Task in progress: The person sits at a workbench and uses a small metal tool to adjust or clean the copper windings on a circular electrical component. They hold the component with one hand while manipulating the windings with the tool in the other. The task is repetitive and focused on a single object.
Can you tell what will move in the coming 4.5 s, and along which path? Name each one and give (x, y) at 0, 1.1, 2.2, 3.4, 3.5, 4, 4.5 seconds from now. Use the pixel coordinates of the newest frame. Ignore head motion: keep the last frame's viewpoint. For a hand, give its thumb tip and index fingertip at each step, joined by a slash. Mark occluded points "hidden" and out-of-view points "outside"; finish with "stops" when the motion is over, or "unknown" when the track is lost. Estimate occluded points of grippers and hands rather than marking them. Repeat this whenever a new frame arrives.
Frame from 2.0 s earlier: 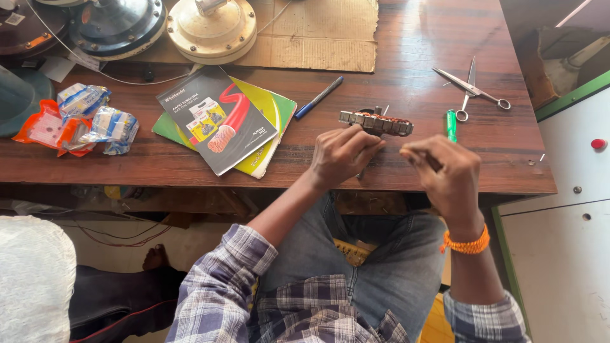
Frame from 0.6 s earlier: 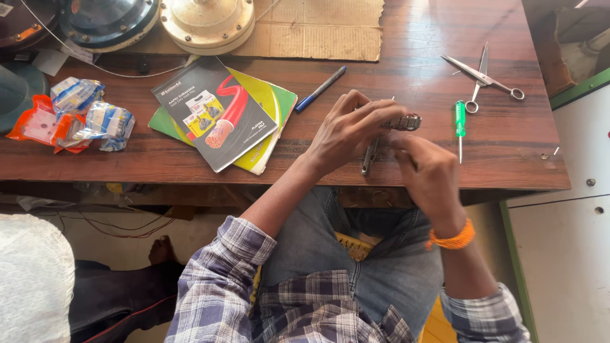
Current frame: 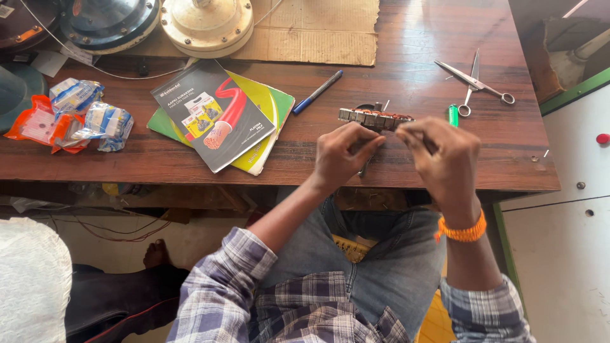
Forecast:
circular motor stator with copper windings: (376, 118) (374, 115) (382, 113) (390, 118) (386, 118) (378, 116) (377, 117)
left hand: (383, 140)/(374, 138) (369, 131)/(363, 126) (377, 136)/(378, 134) (376, 131)/(398, 107) (373, 139)/(396, 125) (382, 137)/(375, 138) (377, 131)/(368, 137)
right hand: (399, 129)/(403, 125) (419, 115)/(419, 113) (401, 153)/(406, 148) (401, 134)/(398, 128) (389, 143)/(387, 142) (418, 137)/(423, 132) (395, 97)/(398, 92)

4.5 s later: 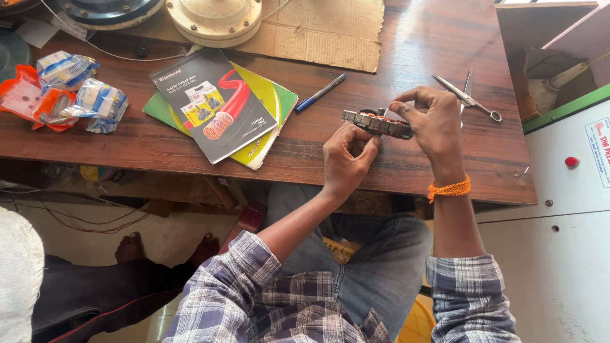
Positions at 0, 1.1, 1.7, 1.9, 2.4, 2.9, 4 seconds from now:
circular motor stator with copper windings: (377, 124) (385, 126) (378, 123) (379, 127) (394, 128) (384, 120) (393, 115)
left hand: (376, 138)/(368, 143) (377, 153)/(387, 146) (378, 135)/(372, 140) (373, 136)/(366, 138) (373, 139)/(391, 114) (370, 145)/(387, 138) (387, 139)/(382, 112)
right hand: (395, 106)/(398, 102) (390, 167)/(390, 164) (395, 105)/(399, 100) (406, 114)/(408, 110) (402, 146)/(402, 153) (380, 172)/(381, 170) (426, 124)/(428, 124)

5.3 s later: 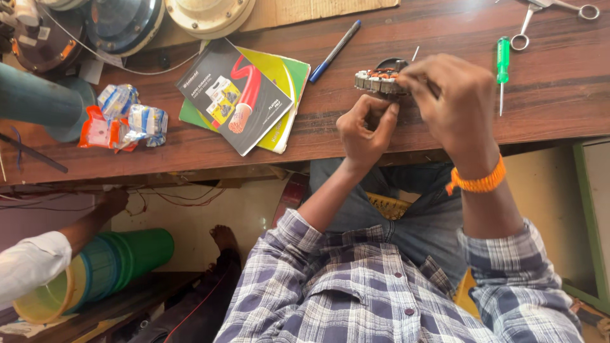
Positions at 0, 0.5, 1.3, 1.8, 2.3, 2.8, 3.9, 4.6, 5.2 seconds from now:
circular motor stator with copper windings: (386, 83) (386, 80) (388, 79) (407, 82) (411, 81) (399, 82) (414, 82) (398, 78) (413, 83)
left hand: (392, 106)/(387, 111) (406, 107)/(385, 97) (399, 105)/(401, 101) (408, 104)/(392, 80) (405, 107)/(422, 84) (395, 106)/(388, 115) (402, 114)/(419, 103) (405, 95)/(401, 103) (410, 109)/(414, 83)
right hand: (407, 74)/(414, 75) (406, 76)/(409, 70) (408, 73)/(411, 68) (446, 60)/(451, 55) (415, 111)/(414, 108) (419, 99)/(425, 95) (422, 113)/(419, 110) (411, 55)/(414, 50) (462, 79)/(466, 76)

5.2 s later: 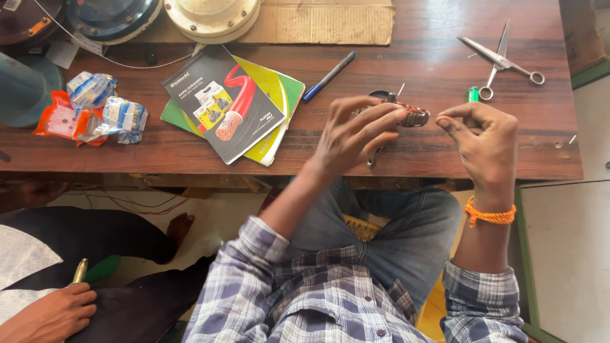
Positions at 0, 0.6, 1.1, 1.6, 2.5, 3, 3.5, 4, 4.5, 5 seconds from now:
circular motor stator with copper windings: (398, 114) (399, 115) (388, 114) (389, 112) (391, 112) (387, 110) (392, 113) (401, 118) (391, 113) (387, 110)
left hand: (392, 138)/(400, 114) (383, 139)/(406, 132) (385, 133)/(377, 135) (386, 128)/(379, 129) (389, 140)/(394, 136) (390, 126)/(385, 133) (392, 128)/(384, 132) (401, 134)/(420, 105) (395, 142)/(388, 139) (389, 125)/(384, 134)
right hand: (438, 118)/(441, 116) (407, 149)/(405, 139) (407, 138)/(411, 133) (417, 93)/(420, 89) (406, 158)/(407, 153) (403, 92)/(406, 88) (441, 118)/(445, 117) (422, 146)/(418, 144) (410, 160)/(412, 155) (404, 96)/(405, 92)

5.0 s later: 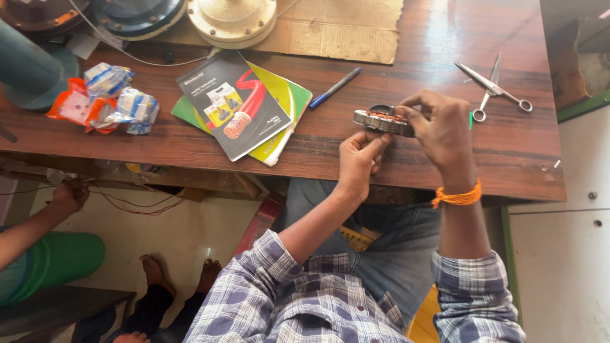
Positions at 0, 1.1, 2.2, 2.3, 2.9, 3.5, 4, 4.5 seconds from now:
left hand: (387, 136)/(382, 145) (392, 143)/(405, 121) (380, 140)/(376, 142) (381, 140)/(377, 142) (395, 143)/(407, 116) (385, 145)/(379, 146) (391, 140)/(386, 140) (393, 143)/(415, 116)
right hand: (404, 108)/(404, 106) (405, 151)/(404, 143) (404, 108)/(403, 104) (414, 107)/(412, 104) (408, 154)/(407, 150) (411, 144)/(415, 142) (416, 109)/(418, 107) (430, 128)/(433, 126)

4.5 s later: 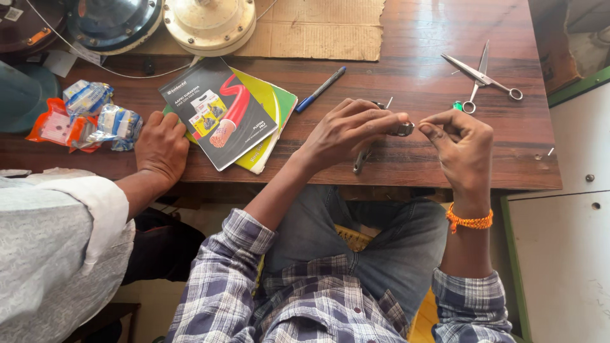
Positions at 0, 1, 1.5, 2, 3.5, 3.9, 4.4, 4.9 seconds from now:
left hand: (383, 142)/(403, 114) (379, 144)/(376, 142) (377, 136)/(374, 141) (386, 140)/(403, 107) (383, 137)/(376, 137) (389, 141)/(403, 107) (383, 137)/(393, 118) (320, 109)/(310, 91)
right hand: (420, 124)/(423, 122) (394, 149)/(398, 147) (402, 97)/(404, 94) (408, 139)/(412, 137) (418, 112)/(420, 110) (423, 135)/(421, 129) (394, 151)/(390, 147) (380, 157)/(378, 151)

